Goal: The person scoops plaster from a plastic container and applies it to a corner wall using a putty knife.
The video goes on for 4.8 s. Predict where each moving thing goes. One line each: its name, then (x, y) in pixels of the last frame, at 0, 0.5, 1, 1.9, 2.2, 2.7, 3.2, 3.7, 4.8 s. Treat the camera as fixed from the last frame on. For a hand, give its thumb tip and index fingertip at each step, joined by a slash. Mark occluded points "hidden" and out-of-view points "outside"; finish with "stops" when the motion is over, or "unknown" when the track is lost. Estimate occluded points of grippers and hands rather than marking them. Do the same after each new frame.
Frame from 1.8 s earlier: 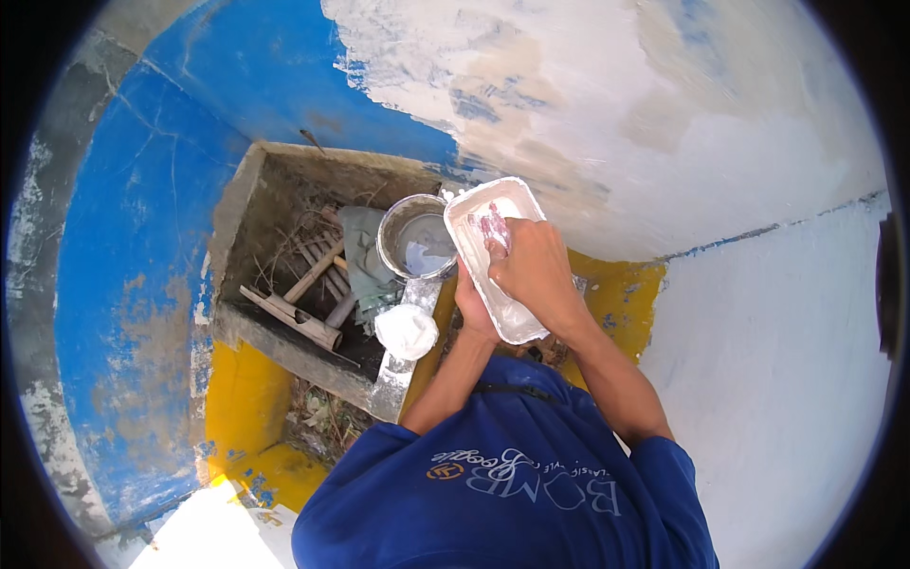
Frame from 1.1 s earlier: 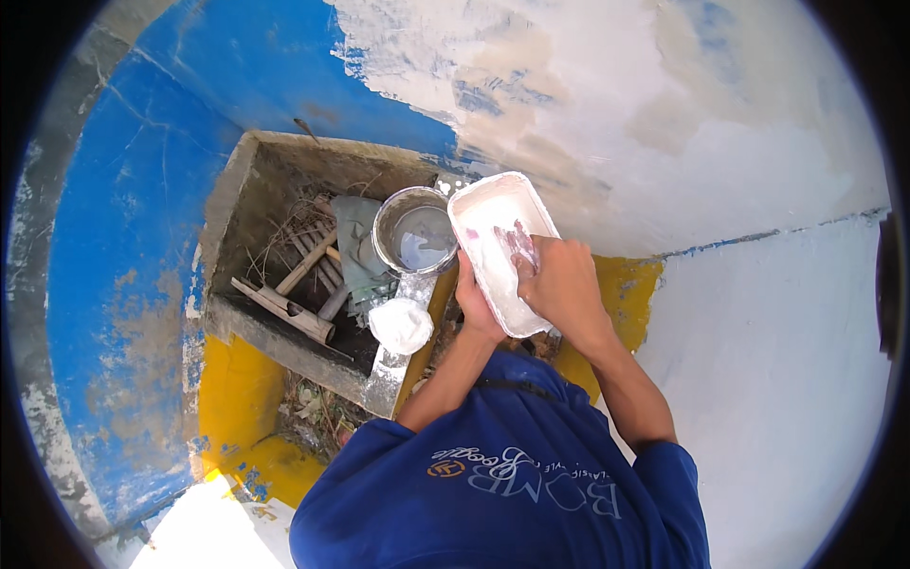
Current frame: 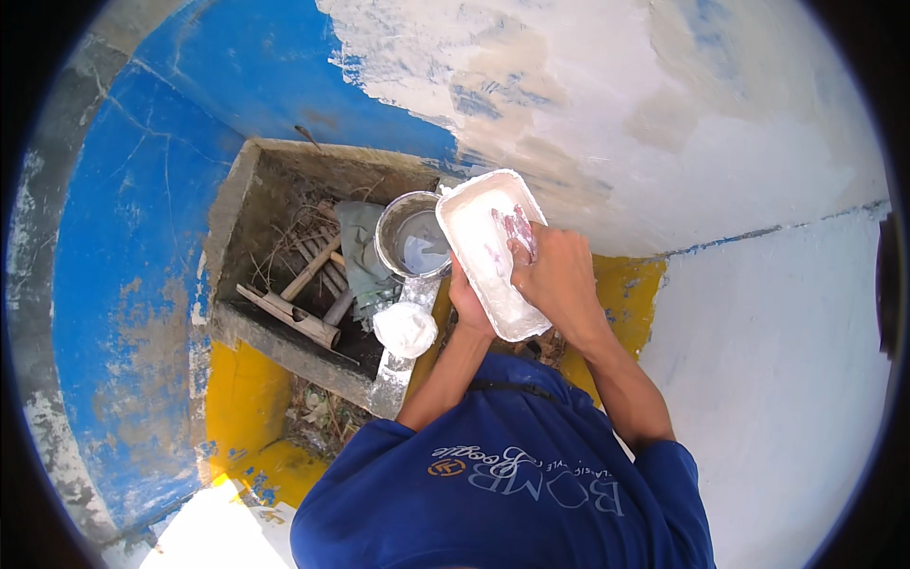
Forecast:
white rectangular plastic plaster container: (498, 255) (500, 251) (503, 247) (510, 241) (507, 243) (505, 246) (502, 246) (498, 243) (493, 245)
plaster-smeared red putty knife: (515, 232) (518, 226) (514, 226) (523, 214) (513, 222) (508, 221) (507, 224) (504, 228) (497, 234)
left hand: (447, 251)/(487, 217) (452, 247)/(491, 215) (452, 245)/(488, 212) (464, 240)/(498, 209) (462, 242)/(497, 210) (458, 247)/(496, 213) (455, 249)/(492, 213) (444, 247)/(485, 213) (443, 252)/(480, 218)

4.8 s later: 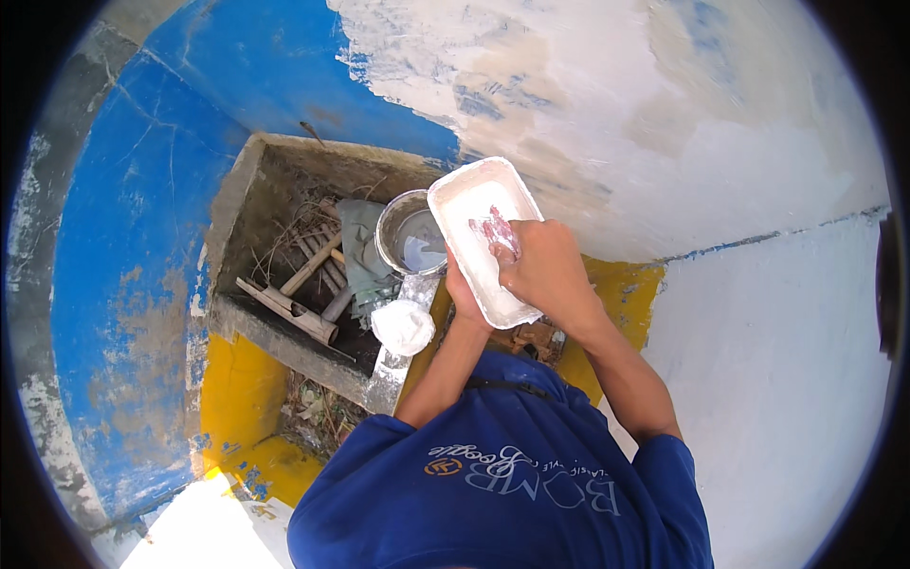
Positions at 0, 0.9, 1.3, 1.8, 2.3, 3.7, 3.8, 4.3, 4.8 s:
plaster-smeared red putty knife: (495, 230) (493, 227) (495, 216) (517, 223) (498, 227) (487, 230) (491, 227) (517, 204) (498, 229)
right hand: (507, 250)/(515, 246) (505, 249)/(514, 241) (498, 244)/(511, 239) (526, 238)/(533, 237) (505, 244)/(515, 242) (502, 246)/(508, 238) (503, 243)/(510, 236) (524, 221)/(533, 219) (505, 245)/(513, 239)

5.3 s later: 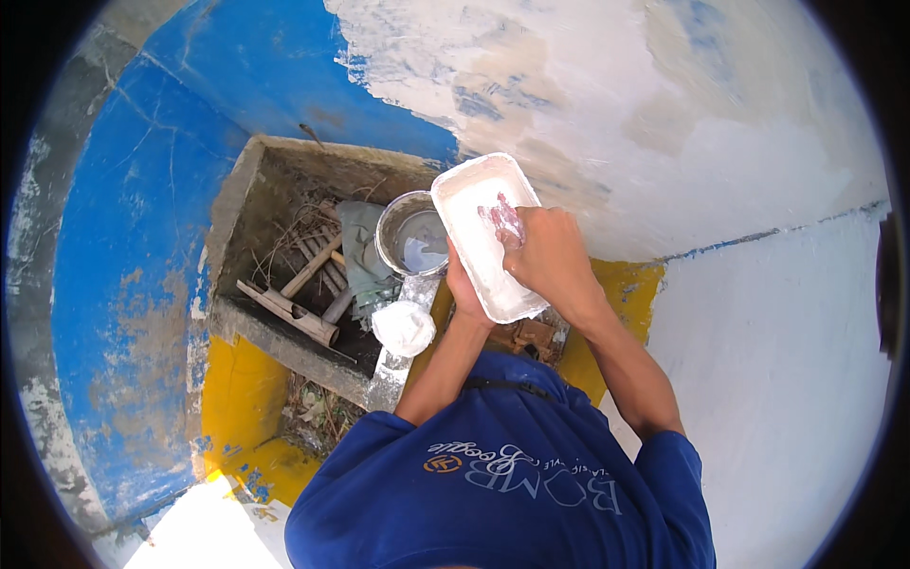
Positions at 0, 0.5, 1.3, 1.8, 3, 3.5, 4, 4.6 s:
white rectangular plastic plaster container: (492, 238) (496, 238) (504, 240) (507, 245) (514, 256) (502, 246) stops
plaster-smeared red putty knife: (503, 220) (499, 225) (517, 209) (522, 206) (512, 222) (529, 227) (522, 227) (523, 215)
left hand: (450, 239)/(485, 208) (449, 236)/(488, 207) (458, 236)/(494, 208) (461, 240)/(504, 212) (466, 250)/(505, 222) (456, 243)/(498, 215) (458, 241)/(498, 212) (464, 241)/(503, 212)
right hand: (509, 237)/(519, 233) (509, 242)/(517, 235) (515, 236)/(525, 234) (529, 228)/(535, 227) (524, 243)/(531, 238) (531, 249)/(540, 246) (530, 246)/(538, 243) (524, 242)/(533, 237)

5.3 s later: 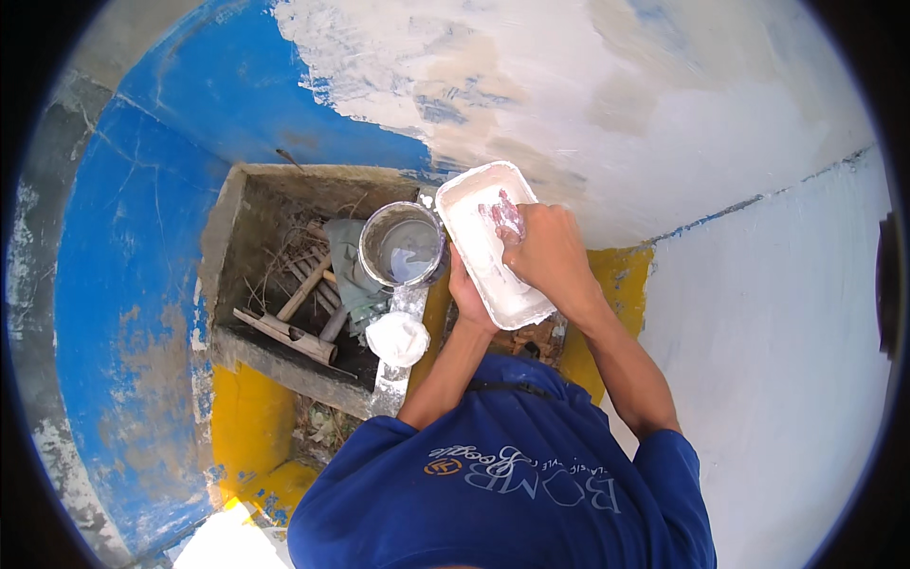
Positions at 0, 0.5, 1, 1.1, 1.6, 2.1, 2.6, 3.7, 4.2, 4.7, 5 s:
plaster-smeared red putty knife: (505, 216) (500, 213) (513, 228) (511, 234) (496, 228) (487, 234) (479, 235) (505, 230) (489, 238) (490, 234) (497, 224)
left hand: (449, 245)/(490, 215) (448, 245)/(489, 217) (447, 245)/(484, 214) (447, 246)/(483, 216) (443, 247)/(476, 215) (441, 250)/(473, 216) (434, 249)/(468, 215) (439, 247)/(479, 218) stops
right hand: (508, 242)/(519, 236) (506, 238)/(516, 234) (519, 243)/(528, 244) (518, 252)/(525, 247) (502, 251)/(511, 245) (500, 250)/(510, 244) (492, 249)/(501, 241) (514, 248)/(520, 243) (502, 251)/(511, 247) stops

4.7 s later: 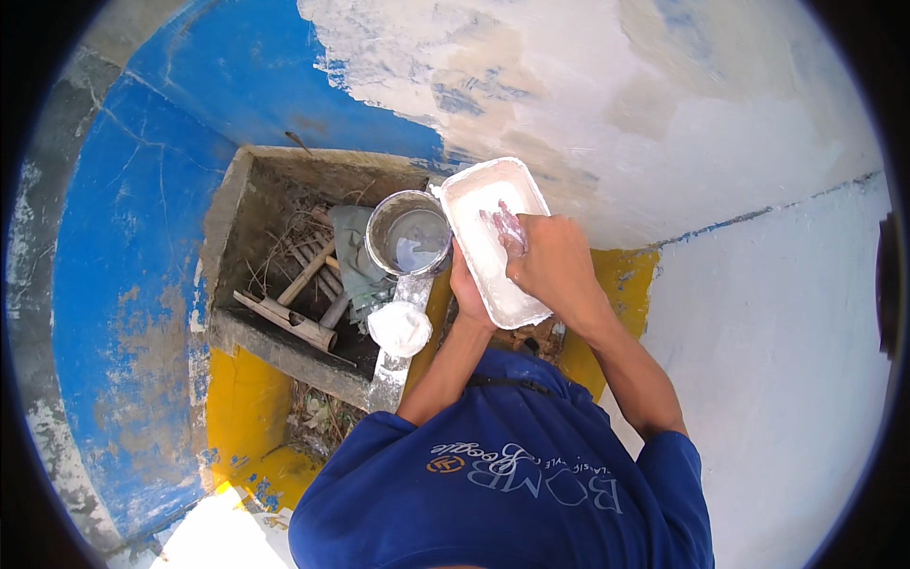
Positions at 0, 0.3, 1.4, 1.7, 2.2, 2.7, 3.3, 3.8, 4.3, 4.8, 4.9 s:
white rectangular plastic plaster container: (500, 243) (504, 243) (491, 240) (491, 236) (504, 248) (506, 249) (513, 261) stops
plaster-smeared red putty knife: (506, 228) (514, 217) (483, 230) (496, 212) (518, 239) (528, 227) (543, 224) (532, 253) (525, 240) (525, 244) (522, 228)
left hand: (452, 239)/(492, 212) (454, 239)/(494, 211) (446, 236)/(479, 209) (446, 234)/(484, 208) (456, 245)/(496, 218) (467, 247)/(500, 217) (467, 254)/(512, 224) (462, 256)/(501, 225) stops
right hand: (517, 240)/(526, 238) (518, 243)/(526, 238) (498, 243)/(506, 236) (507, 227)/(517, 223) (524, 259)/(530, 254) (525, 248)/(533, 247) (544, 240)/(552, 242) (535, 267)/(543, 267) (528, 254)/(537, 256) (528, 252)/(533, 252) (524, 248)/(528, 248)

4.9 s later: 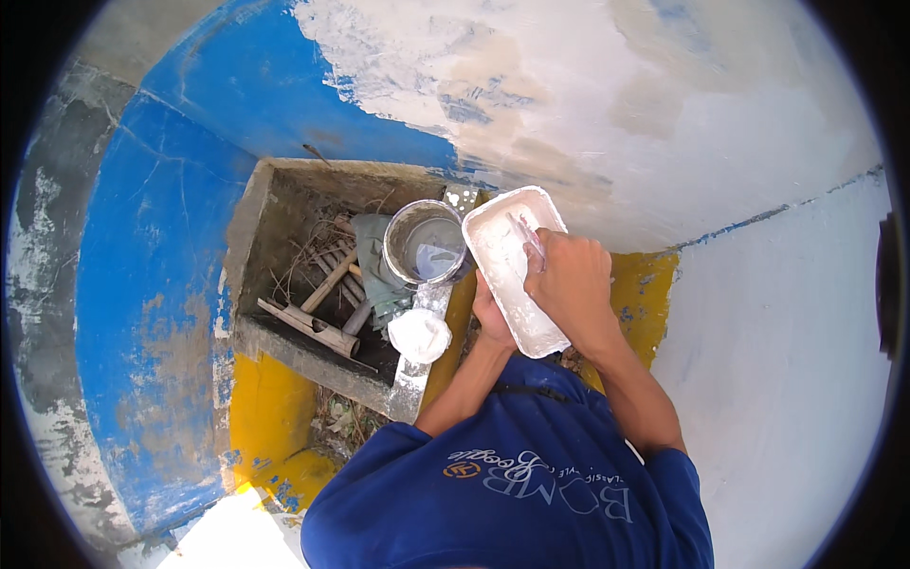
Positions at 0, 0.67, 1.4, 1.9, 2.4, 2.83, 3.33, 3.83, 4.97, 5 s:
white rectangular plastic plaster container: (520, 272) (505, 270) (498, 273) (489, 269) (490, 257) (482, 256) (492, 256) (500, 257) (486, 256) (490, 257)
plaster-smeared red putty knife: (528, 238) (522, 248) (505, 247) (511, 234) (504, 240) (499, 240) (507, 236) (497, 256) (477, 237) (483, 225)
left hand: (475, 270)/(511, 237) (459, 269)/(493, 234) (450, 273)/(485, 235) (450, 269)/(477, 229) (447, 263)/(475, 223) (439, 263)/(465, 224) (444, 264)/(477, 226) (454, 261)/(492, 228) (450, 263)/(480, 232) (450, 262)/(483, 231)
right hand: (530, 258)/(535, 257) (523, 271)/(532, 267) (508, 272)/(519, 267) (516, 253)/(527, 249) (510, 256)/(519, 253) (506, 256)/(517, 253) (514, 254)/(525, 252) (511, 262)/(520, 257) (490, 255)/(501, 252) (495, 248)/(506, 244)

